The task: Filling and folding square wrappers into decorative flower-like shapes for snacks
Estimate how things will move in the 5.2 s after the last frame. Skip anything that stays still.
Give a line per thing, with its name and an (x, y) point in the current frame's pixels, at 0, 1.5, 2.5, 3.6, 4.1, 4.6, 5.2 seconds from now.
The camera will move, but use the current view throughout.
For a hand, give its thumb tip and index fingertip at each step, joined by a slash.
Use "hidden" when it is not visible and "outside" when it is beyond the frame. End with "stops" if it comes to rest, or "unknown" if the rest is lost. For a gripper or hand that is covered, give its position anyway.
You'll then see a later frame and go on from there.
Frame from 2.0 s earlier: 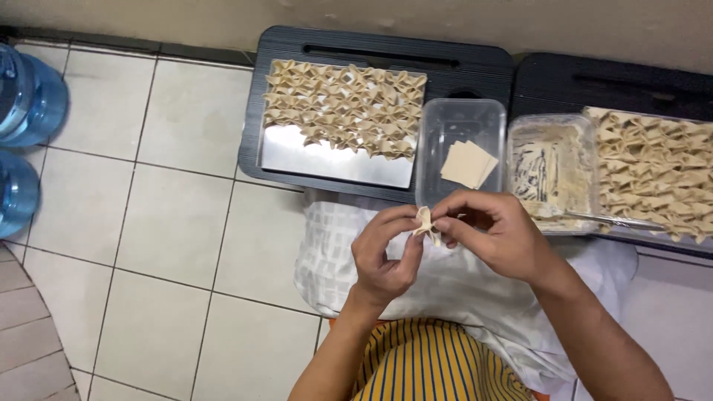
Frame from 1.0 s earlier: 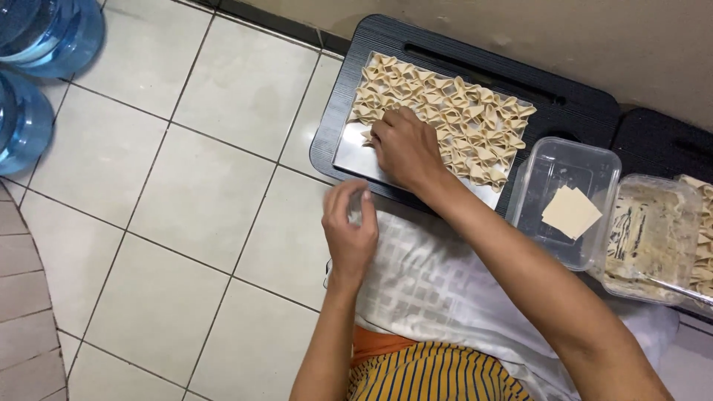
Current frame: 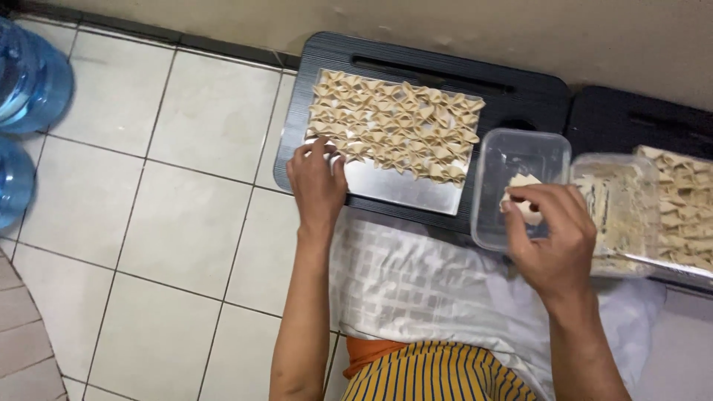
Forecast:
square dough wrapper: (520, 200) (538, 280) (568, 295) (560, 291) (557, 290) (557, 289) (567, 287)
metal fork: (652, 262) (652, 262) (654, 271) (651, 270) (644, 244) (659, 242) (694, 242)
left hand: (339, 159)/(332, 145) (568, 284)/(574, 297) (600, 294)/(606, 293) (598, 292)/(599, 293) (595, 291)/(596, 291) (598, 291)/(598, 292) (604, 289)/(601, 287)
right hand: (511, 199)/(509, 194) (677, 276)/outside (653, 271)/(634, 264) (663, 278)/(643, 265) (664, 243)/(639, 241) (694, 234)/(665, 234) outside

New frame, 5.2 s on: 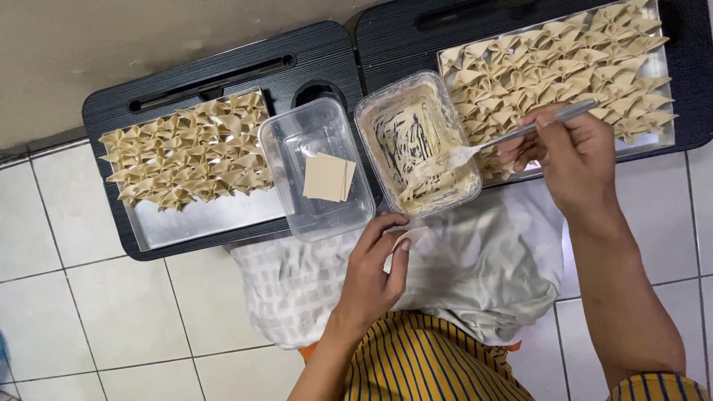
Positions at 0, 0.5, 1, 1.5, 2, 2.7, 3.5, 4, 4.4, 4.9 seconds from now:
square dough wrapper: (409, 237) (409, 237) (409, 235) (410, 237) (412, 240) (392, 230) (390, 247) (370, 246) (370, 247) (363, 244)
metal fork: (501, 139) (464, 161) (476, 171) (460, 165) (481, 151) (543, 161) (519, 243) (490, 258) (480, 273) (482, 273)
left hand: (404, 241)/(412, 235) (405, 238)/(413, 239) (406, 237)/(413, 240) (406, 238)/(413, 241) (408, 241)/(415, 244) (381, 232)/(405, 246) (377, 255)/(405, 270) (360, 261)/(396, 257) (364, 267)/(388, 248) (346, 262)/(380, 246)
right hand: (539, 117)/(523, 125) (476, 150)/(463, 158) (458, 170)/(450, 176) (466, 145)/(455, 167) (500, 124)/(488, 139) (564, 138)/(554, 145) (538, 251)/(519, 237) (524, 275)/(503, 261) (509, 295)/(496, 282) (506, 291)/(487, 277)

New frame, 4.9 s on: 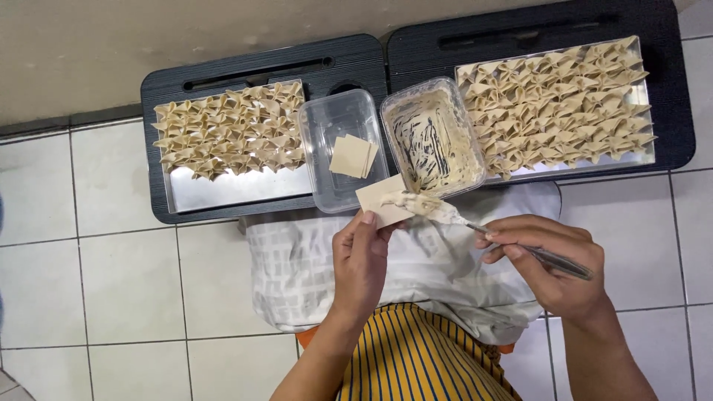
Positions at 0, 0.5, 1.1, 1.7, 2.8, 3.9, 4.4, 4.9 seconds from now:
left hand: (369, 214)/(399, 205) (376, 219)/(401, 226) (371, 213)/(373, 247) (368, 214)/(373, 246) (370, 211)/(371, 244) (380, 216)/(400, 218) (386, 220)/(400, 202) (376, 212)/(385, 244)
right hand: (506, 246)/(490, 235) (501, 251)/(488, 233) (502, 256)/(484, 248) (501, 251)/(491, 236) (505, 241)/(491, 231) (506, 243)/(493, 233) (508, 243)/(495, 231) (520, 253)/(494, 236)

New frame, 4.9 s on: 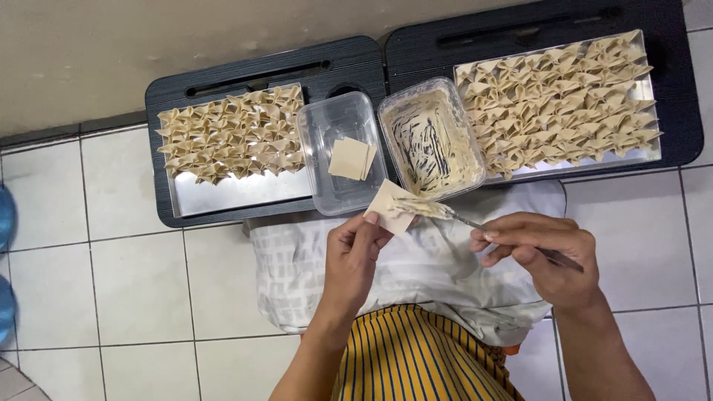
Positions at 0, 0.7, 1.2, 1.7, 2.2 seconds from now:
metal fork: (488, 231) (493, 233) (499, 238) (500, 231) (515, 230)
left hand: (373, 214)/(383, 246) (381, 221)/(404, 211) (378, 219)/(402, 209) (378, 210)/(399, 210) (374, 206)/(380, 232)
right hand: (517, 254)/(492, 237) (512, 252)/(497, 233) (508, 252)/(495, 239) (508, 242)/(497, 230) (529, 242)/(517, 225)

